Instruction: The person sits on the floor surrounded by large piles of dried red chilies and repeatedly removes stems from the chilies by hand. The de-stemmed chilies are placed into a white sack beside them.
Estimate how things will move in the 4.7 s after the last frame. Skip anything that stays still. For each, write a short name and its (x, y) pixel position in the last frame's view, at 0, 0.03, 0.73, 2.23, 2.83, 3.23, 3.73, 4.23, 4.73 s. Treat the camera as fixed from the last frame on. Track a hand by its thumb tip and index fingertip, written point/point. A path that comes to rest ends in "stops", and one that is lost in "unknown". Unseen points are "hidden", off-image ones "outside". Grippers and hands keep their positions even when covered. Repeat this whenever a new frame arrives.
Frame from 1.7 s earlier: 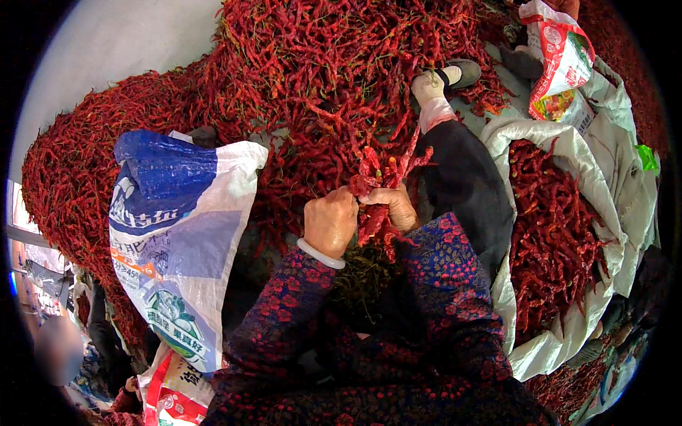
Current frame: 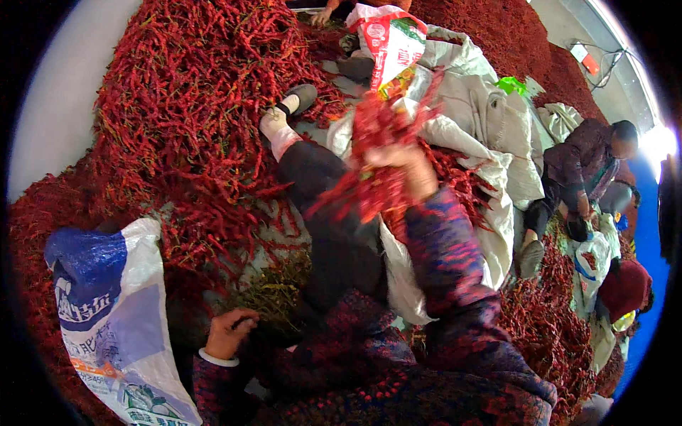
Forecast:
large bunch of dried red chilies: (379, 151) (403, 140) hidden hidden hidden hidden hidden hidden hidden
white woven sack of chilies: (439, 202) (439, 202) (439, 202) (403, 200) (400, 198) (403, 201) stops
single dried red chili: hidden hidden hidden hidden hidden hidden hidden (446, 253) (426, 252)
left hand: (241, 324)/(244, 317) (238, 323)/(241, 316) (244, 316)/(249, 313) (368, 252)/(370, 253) (382, 281)/(379, 279) (377, 277)/(372, 276) (368, 271)/(365, 273) (371, 272)/(372, 273) (404, 285)/(398, 280)
right hand: (367, 152)/(352, 126) (390, 143)/(376, 111) (458, 247)/(449, 227) (416, 240)/(402, 198) (351, 238)/(349, 232) (388, 243)/(364, 230) (449, 227)/(447, 221) (440, 246)/(435, 237) (404, 267)/(403, 257)

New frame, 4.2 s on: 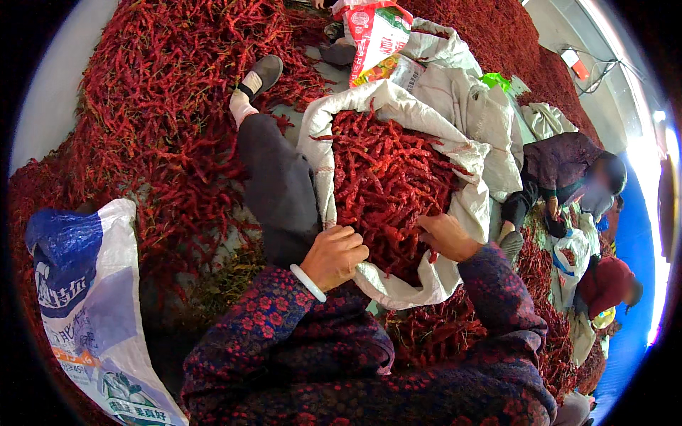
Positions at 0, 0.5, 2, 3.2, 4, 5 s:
white woven sack of chilies: (392, 192) (391, 189) (391, 189) (391, 189) (385, 177) (374, 172)
single dried red chili: (432, 243) (411, 238) (328, 268) hidden hidden hidden
left hand: (354, 257)/(355, 257) (387, 270)/(381, 265) (310, 288)/(324, 291) (339, 196)/(317, 177) (311, 164)/(317, 163) (347, 199)/(348, 184)
right hand: (426, 236)/(421, 226) (388, 251)/(387, 241) (322, 282)/(311, 288) (363, 170)/(365, 140) (336, 228)/(338, 196) (346, 187)/(329, 178)

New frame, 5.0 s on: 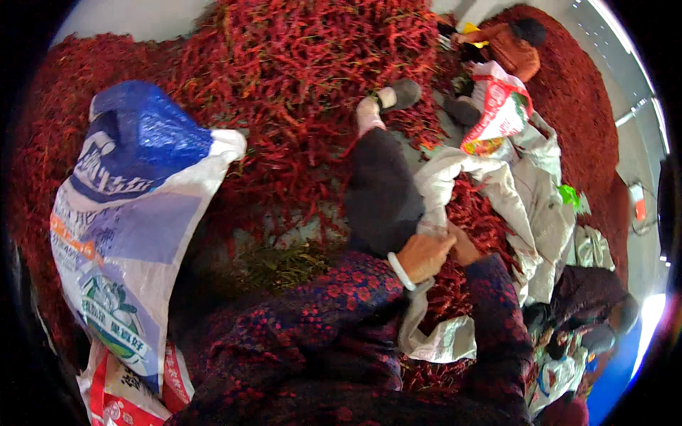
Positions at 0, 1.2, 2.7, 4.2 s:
blue and white printed sack: (133, 224) (133, 224) (133, 224) (139, 202)
left hand: (442, 252)/(450, 241) (290, 201)/(299, 185) (292, 139)/(292, 133) (224, 230)/(231, 216)
right hand: (440, 241)/(430, 226) (329, 215)/(328, 212) (311, 210)/(308, 206) (327, 217)/(320, 221)

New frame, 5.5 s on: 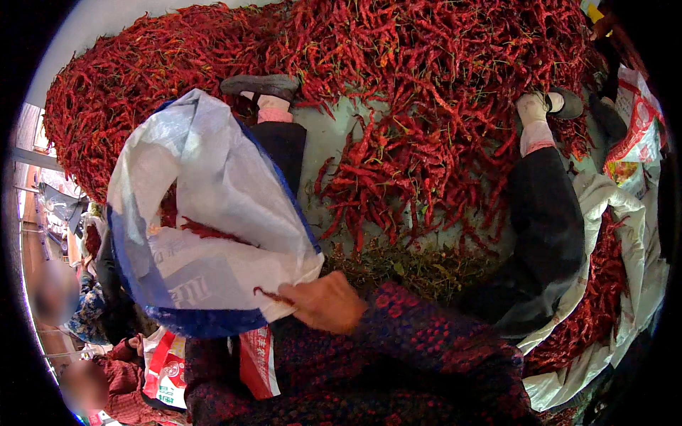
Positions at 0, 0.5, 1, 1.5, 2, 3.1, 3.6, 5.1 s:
blue and white printed sack: (208, 218) (217, 227) (227, 197) stops
small handful of red-orange chilies: hidden hidden hidden hidden (438, 244) (419, 246) (454, 254) (456, 255)
left hand: (217, 250)/(212, 246) (252, 349)/(242, 344) (419, 240)/(420, 219) (342, 242)/(333, 234) (387, 230)/(385, 230) (394, 263)/(398, 246) (379, 289)/(385, 281) (436, 197)/(425, 196)
right hand: (294, 307)/(287, 295) (296, 310)/(293, 303) (340, 279)/(341, 268) (437, 250)/(421, 251) (429, 239)/(420, 241) (407, 248)/(408, 246) (452, 245)/(444, 249) (469, 238)/(452, 236)

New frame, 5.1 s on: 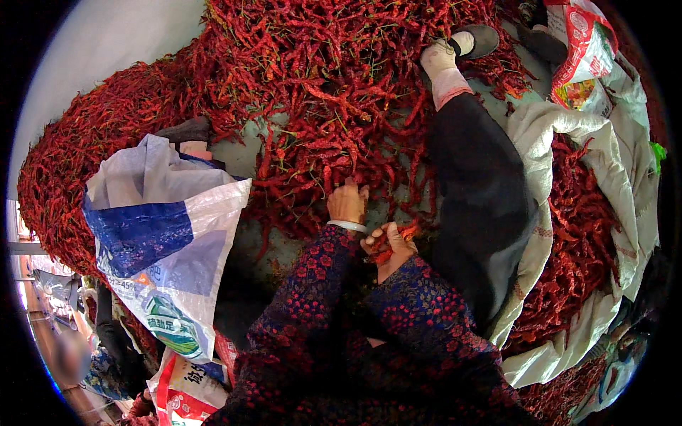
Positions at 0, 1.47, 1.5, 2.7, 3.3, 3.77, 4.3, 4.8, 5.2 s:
small handful of red-orange chilies: (390, 242) (375, 218) (377, 219) (400, 234) (400, 234) (404, 231) (375, 224) (373, 234) (366, 247)
left hand: (360, 186)/(349, 189) (349, 235)/(338, 216) (351, 237)/(340, 219) (370, 191)/(361, 188) (367, 195)/(360, 196) (355, 174)/(349, 180) (349, 249)/(349, 242) (339, 231)/(337, 222) (338, 246)/(333, 232)
right hand: (398, 220)/(382, 222) (356, 221)/(358, 222) (357, 223)/(359, 224) (394, 231)/(384, 229) (389, 221)/(386, 227) (383, 230)/(380, 229) (368, 219)/(365, 215) (351, 236)/(351, 229) (343, 256)/(342, 249)

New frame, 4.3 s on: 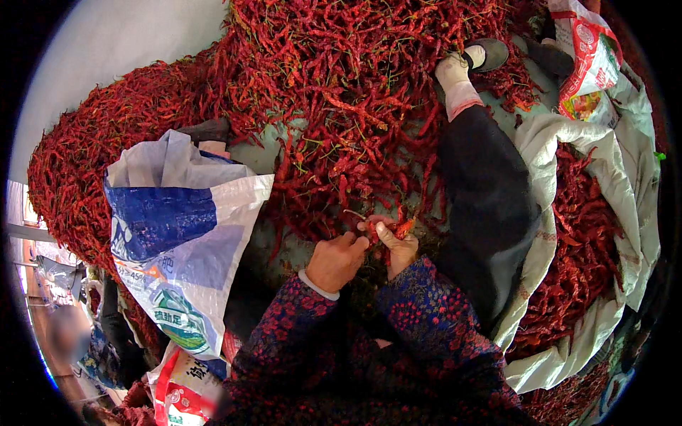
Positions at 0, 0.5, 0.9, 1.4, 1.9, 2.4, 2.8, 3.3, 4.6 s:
small handful of red-orange chilies: (388, 229) (386, 237) (379, 249) (408, 242) (397, 245) (394, 242) (402, 237) (406, 238) (396, 244)
left hand: (362, 252)/(363, 244) (354, 233)/(352, 225) (353, 247)/(348, 233) (359, 287)/(367, 275) (353, 152)/(353, 144) (331, 152)/(329, 146) (312, 159)/(304, 156) (334, 180)/(332, 174) (351, 184)/(349, 162)
right hand: (381, 223)/(379, 220) (365, 238)/(365, 232) (357, 256)/(356, 250) (396, 234)/(395, 227) (394, 238)/(380, 238) (379, 231)/(375, 240) (388, 223)/(380, 216) (397, 220)/(391, 232) (390, 229)/(383, 230)

